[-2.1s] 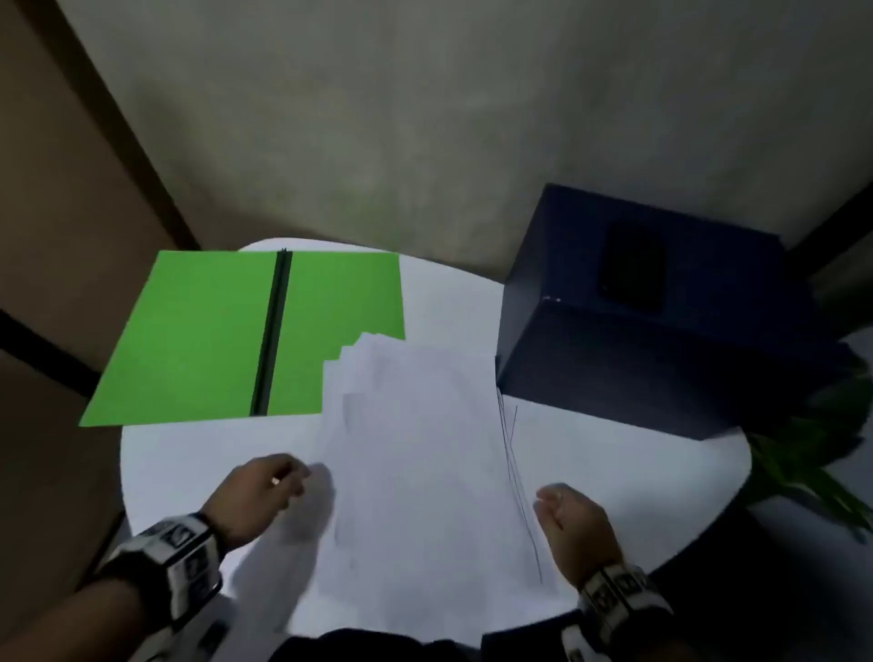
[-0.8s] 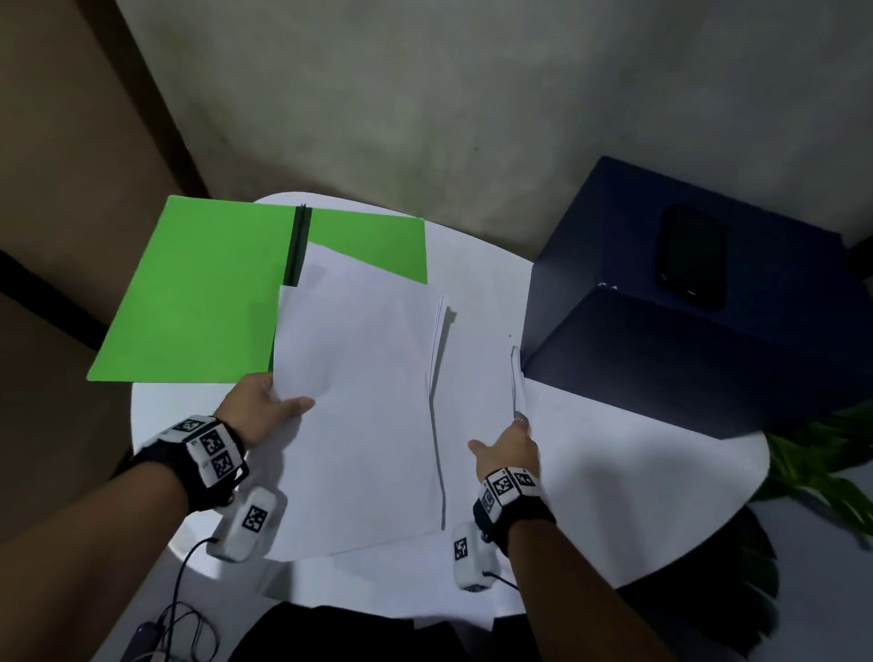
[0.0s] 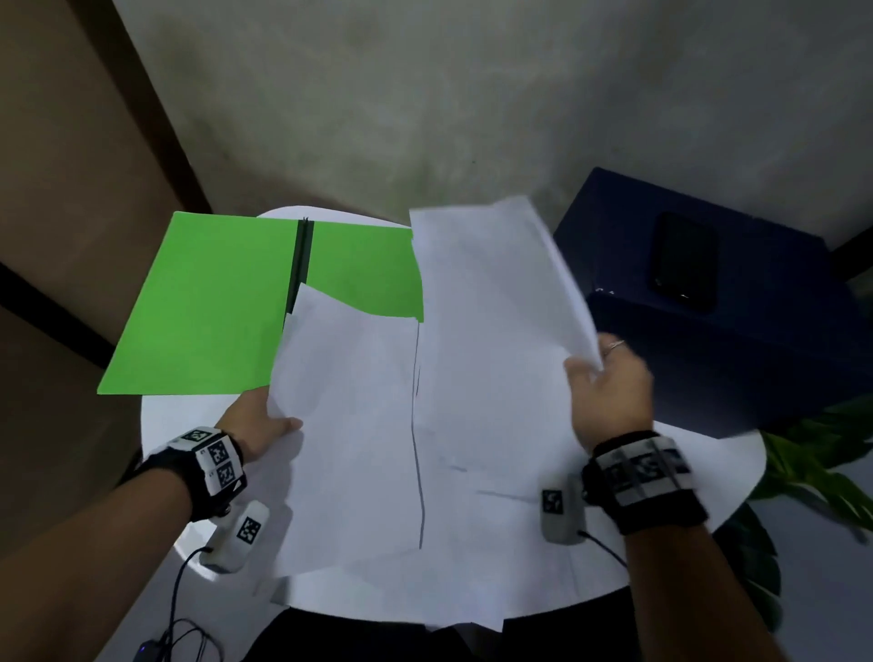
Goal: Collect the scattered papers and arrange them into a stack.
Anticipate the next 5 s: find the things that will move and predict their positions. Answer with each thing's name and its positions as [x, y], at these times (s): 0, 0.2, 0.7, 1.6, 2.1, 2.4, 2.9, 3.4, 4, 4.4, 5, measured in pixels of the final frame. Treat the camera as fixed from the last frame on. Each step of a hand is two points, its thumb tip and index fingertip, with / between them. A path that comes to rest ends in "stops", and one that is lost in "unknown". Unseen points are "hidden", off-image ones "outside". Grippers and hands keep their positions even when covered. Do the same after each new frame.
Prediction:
stack of white papers: [352, 430] [360, 440] [403, 447] [350, 427] [329, 426] [309, 423] [353, 447] [366, 437] [339, 432] [346, 437] [364, 437]
left hand: [299, 423]/[289, 402] [320, 418]/[316, 402] [341, 396]/[328, 413] [296, 413]/[284, 394] [267, 412]/[259, 391] [264, 408]/[256, 386] [296, 419]/[286, 406] [315, 424]/[295, 417] [280, 428]/[257, 397] [300, 434]/[280, 399] [288, 382]/[268, 397]
right hand: [574, 362]/[575, 347] [601, 324]/[606, 304] [476, 443]/[482, 407] [458, 452]/[501, 430] [498, 421]/[519, 414] [525, 378]/[537, 370] [444, 423]/[477, 408] [445, 434]/[513, 421] [476, 421]/[498, 404] [539, 323]/[555, 302] [426, 418]/[460, 399]

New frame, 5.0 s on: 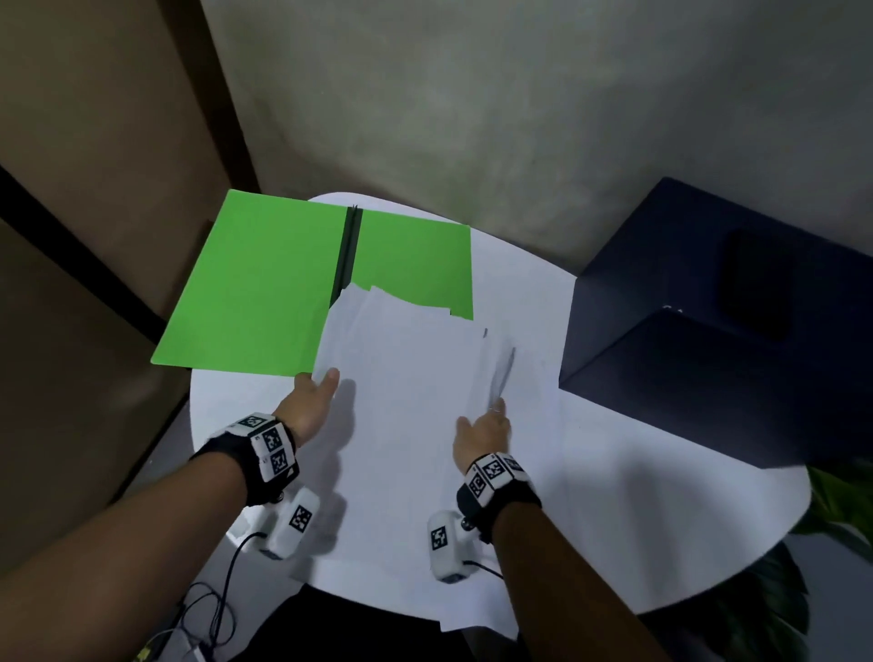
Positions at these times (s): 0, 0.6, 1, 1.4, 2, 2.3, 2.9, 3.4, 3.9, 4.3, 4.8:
stack of white papers: [402, 430] [387, 417] [379, 425] [372, 423] [396, 420] [392, 429] [387, 430] [381, 435] [396, 432] [394, 350] [439, 341]
left hand: [334, 369]/[311, 381] [337, 397]/[318, 378] [327, 407]/[308, 390] [323, 405]/[305, 386] [326, 360]/[311, 378] [328, 406]/[315, 389] [330, 413]/[306, 384] [338, 411]/[318, 382] [354, 396]/[328, 383] [326, 356]/[321, 324] [373, 362]/[365, 335]
right hand: [465, 418]/[499, 402] [498, 435]/[544, 422] [485, 448]/[546, 427] [540, 413]/[561, 409] [461, 398]/[487, 397] [500, 440]/[542, 433] [522, 427]/[535, 420] [656, 352]/[660, 351] [462, 416]/[473, 390] [473, 384]/[514, 357] [483, 356]/[513, 332]

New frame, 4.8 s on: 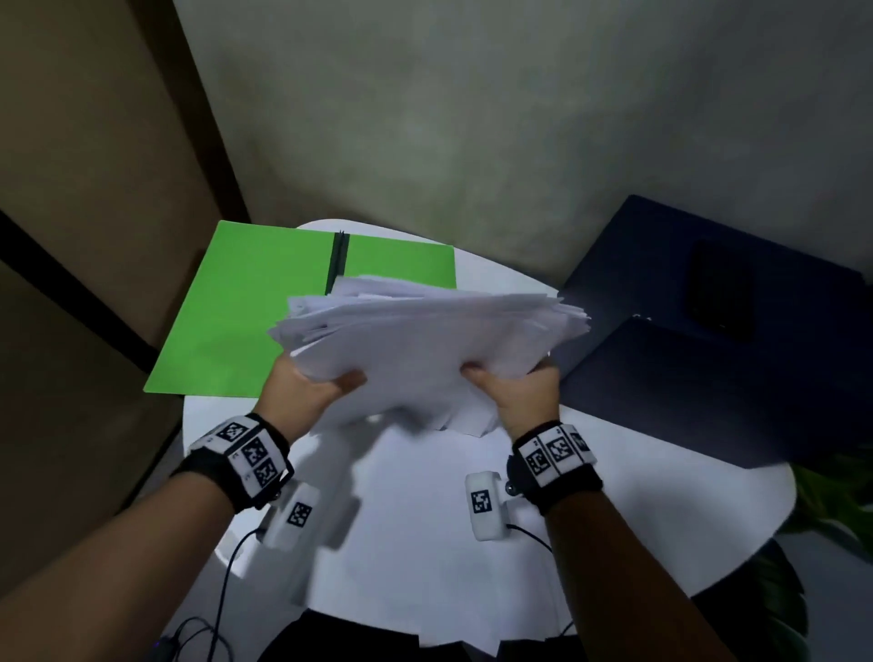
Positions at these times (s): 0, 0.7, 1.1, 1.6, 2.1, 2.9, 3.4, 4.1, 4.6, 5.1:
stack of white papers: [423, 358] [381, 349] [355, 421] [369, 440] [375, 441] [362, 441] [357, 440] [358, 436] [375, 442] [375, 438]
left hand: [361, 381]/[352, 355] [325, 366]/[318, 363] [312, 424]/[274, 447] [326, 441]/[301, 438] [329, 424]/[305, 424] [309, 433]/[302, 410] [308, 429]/[296, 410] [315, 424]/[297, 407] [323, 419]/[298, 412] [320, 426]/[295, 414]
right hand: [466, 370]/[494, 346] [451, 470]/[528, 446] [476, 464]/[503, 458] [593, 360]/[604, 362] [446, 418]/[473, 405] [472, 474]/[521, 462] [472, 466]/[528, 454] [583, 352]/[594, 347] [444, 438]/[460, 417] [479, 474]/[526, 475]

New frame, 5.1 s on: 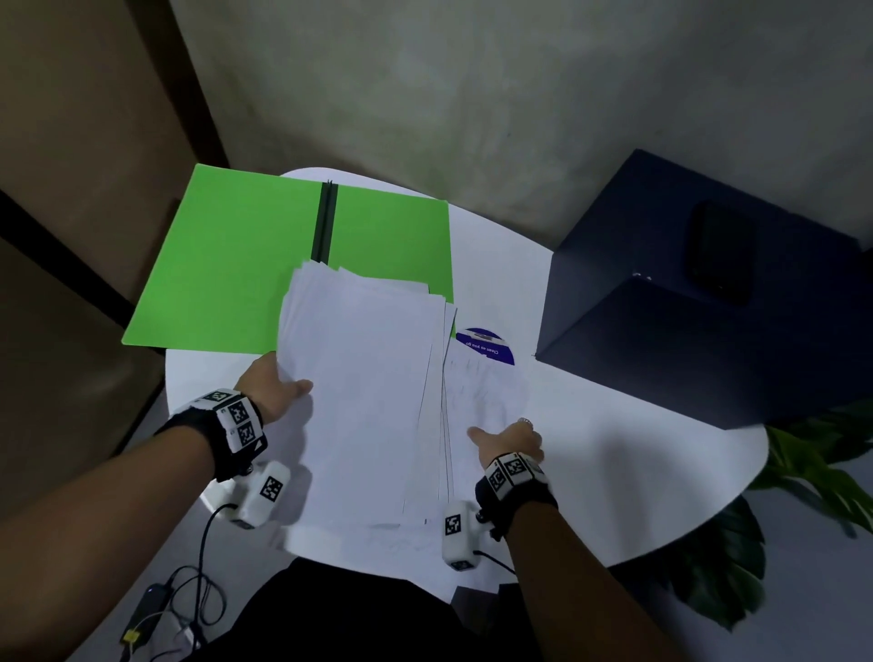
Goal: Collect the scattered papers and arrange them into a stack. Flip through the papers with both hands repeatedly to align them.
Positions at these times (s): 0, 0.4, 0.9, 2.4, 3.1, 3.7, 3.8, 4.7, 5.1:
stack of white papers: [366, 396] [365, 395] [365, 397] [396, 401] [456, 286] [457, 328] [455, 327] [468, 312] [468, 328]
left hand: [310, 383]/[283, 370] [309, 382]/[283, 370] [309, 383]/[282, 370] [345, 339]/[318, 338] [358, 270]/[343, 304] [386, 326]/[374, 282] [389, 327]/[374, 279] [394, 286]/[381, 264] [417, 283]/[384, 242]
right hand: [469, 432]/[514, 433] [472, 421]/[520, 428] [466, 424]/[505, 422] [457, 377]/[475, 355] [524, 314]/[538, 341] [542, 322]/[577, 287] [555, 295]/[589, 264] [548, 317]/[578, 293] [557, 303]/[596, 271]

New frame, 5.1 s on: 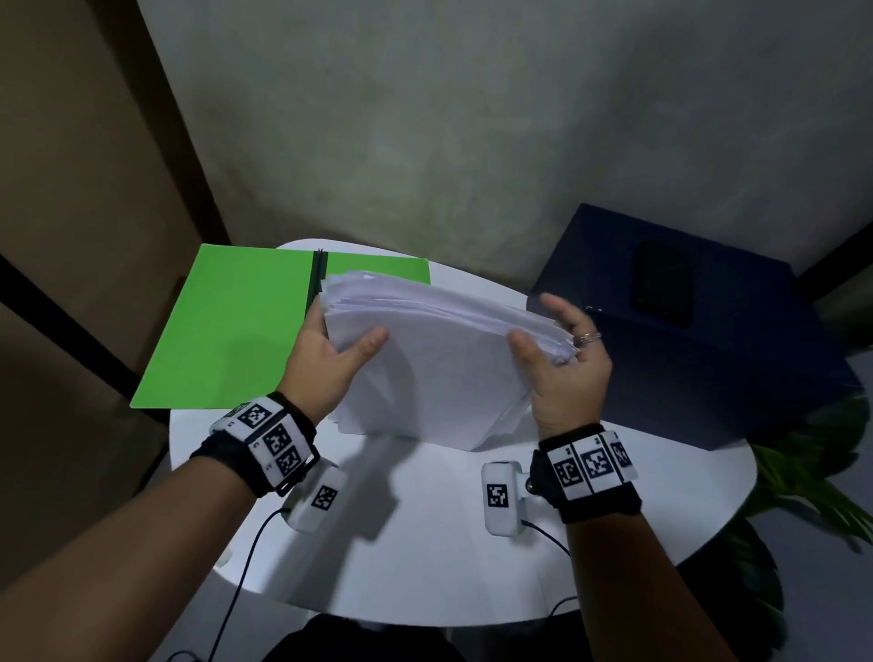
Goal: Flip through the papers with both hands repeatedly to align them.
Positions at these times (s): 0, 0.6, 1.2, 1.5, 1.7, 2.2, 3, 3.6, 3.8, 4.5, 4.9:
stack of white papers: [436, 362] [446, 360] [443, 340] [439, 377] [436, 354] [447, 381] [447, 369] stops
left hand: [389, 326]/[362, 296] [407, 296]/[371, 259] [390, 316]/[384, 308] [399, 366]/[389, 330] [380, 330]/[373, 325] [393, 353]/[380, 326] [401, 361]/[380, 340] [387, 289]/[371, 272] [370, 263]/[385, 273] [369, 263]/[385, 259] [399, 288]/[399, 256]
right hand: [509, 334]/[539, 305] [500, 346]/[554, 306] [490, 347]/[507, 343] [482, 374]/[504, 356] [498, 361]/[513, 350] [541, 310]/[538, 313] [493, 375]/[518, 364] [549, 325]/[547, 320] [550, 323]/[547, 316] [535, 329]/[574, 315] [509, 353]/[526, 341]

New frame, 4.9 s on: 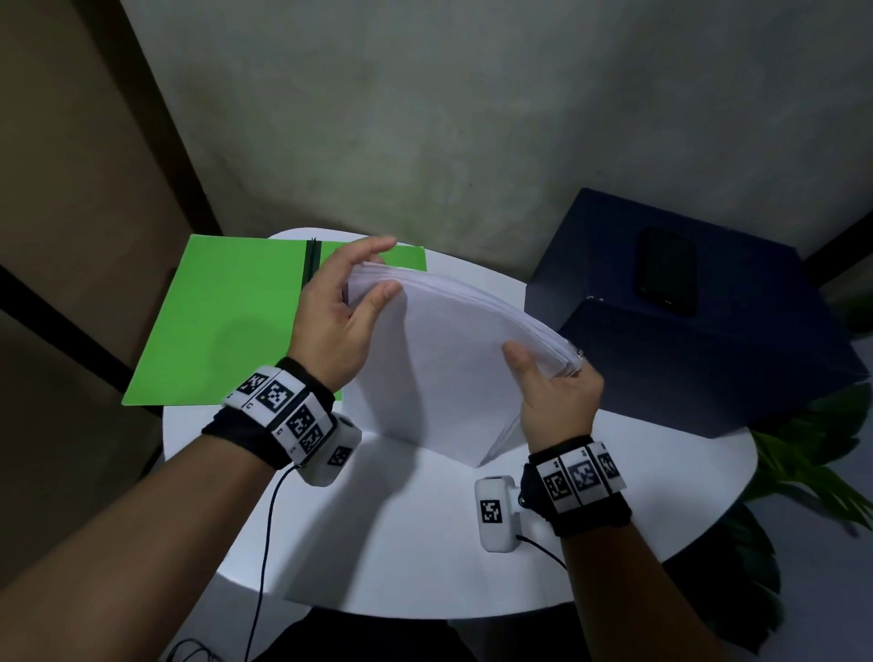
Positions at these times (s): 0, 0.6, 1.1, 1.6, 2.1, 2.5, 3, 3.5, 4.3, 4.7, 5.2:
stack of white papers: [447, 366] [451, 367] [455, 367] [461, 370] [456, 385] [456, 376] [456, 374] [448, 383] [460, 365] [466, 316] [451, 374]
left hand: [392, 282]/[391, 249] [407, 291]/[393, 239] [423, 313]/[391, 269] [413, 342]/[406, 318] [408, 382]/[393, 343] [413, 366]/[397, 328] [410, 353]/[393, 318] [406, 345]/[376, 310] [409, 298]/[372, 244] [412, 300]/[403, 282] [402, 344]/[381, 325]
right hand: [508, 348]/[525, 334] [532, 341]/[554, 316] [514, 338]/[548, 321] [511, 356]/[533, 342] [499, 375]/[548, 332] [549, 332]/[547, 323] [509, 364]/[557, 328] [493, 379]/[532, 352] [509, 352]/[529, 336] [546, 321]/[554, 312] [486, 382]/[513, 367]

